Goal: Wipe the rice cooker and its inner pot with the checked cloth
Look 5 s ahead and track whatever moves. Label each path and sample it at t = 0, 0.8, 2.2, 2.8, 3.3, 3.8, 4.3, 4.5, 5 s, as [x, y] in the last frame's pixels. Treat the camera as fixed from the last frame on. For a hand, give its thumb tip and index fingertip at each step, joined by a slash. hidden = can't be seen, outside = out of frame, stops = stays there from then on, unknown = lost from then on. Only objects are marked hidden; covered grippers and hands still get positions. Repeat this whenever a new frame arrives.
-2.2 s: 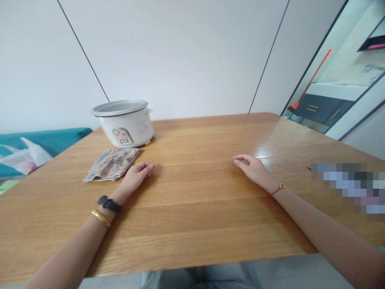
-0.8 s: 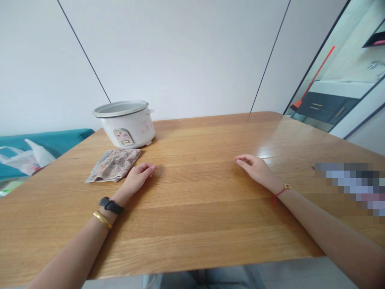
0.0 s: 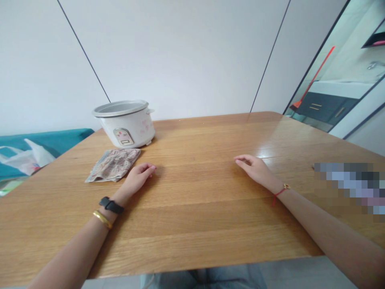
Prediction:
right hand: [237, 161]/[234, 160] [236, 162]/[234, 161] [237, 162]/[234, 162] [236, 162]/[233, 162] [283, 149]/[286, 153] [291, 151]/[295, 154] [290, 151]/[294, 154] [290, 151]/[292, 154] [257, 152]/[257, 155]

